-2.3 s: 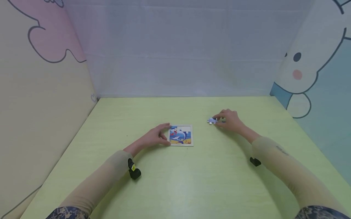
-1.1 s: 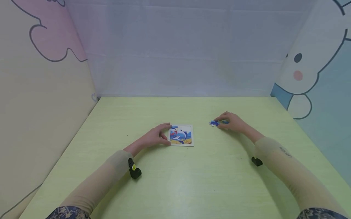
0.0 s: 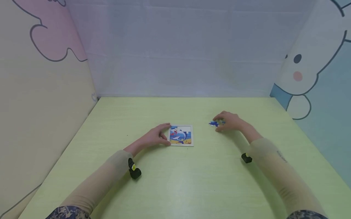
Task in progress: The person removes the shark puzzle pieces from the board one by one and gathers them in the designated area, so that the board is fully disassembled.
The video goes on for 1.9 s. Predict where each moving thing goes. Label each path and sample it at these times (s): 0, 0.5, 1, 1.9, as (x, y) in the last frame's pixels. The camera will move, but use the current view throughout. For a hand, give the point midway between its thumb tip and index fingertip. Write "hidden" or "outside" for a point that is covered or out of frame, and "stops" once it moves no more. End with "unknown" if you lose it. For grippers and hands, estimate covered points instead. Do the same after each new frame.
right hand: (214, 125) (200, 120) (184, 121) (176, 133)

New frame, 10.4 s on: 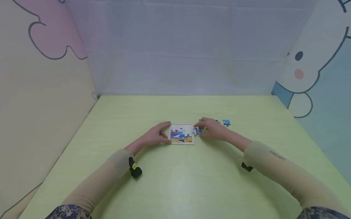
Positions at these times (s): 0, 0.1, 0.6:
blue puzzle piece with shark body: (197, 131) (200, 131) (213, 133)
right hand: (196, 132) (199, 132) (213, 134)

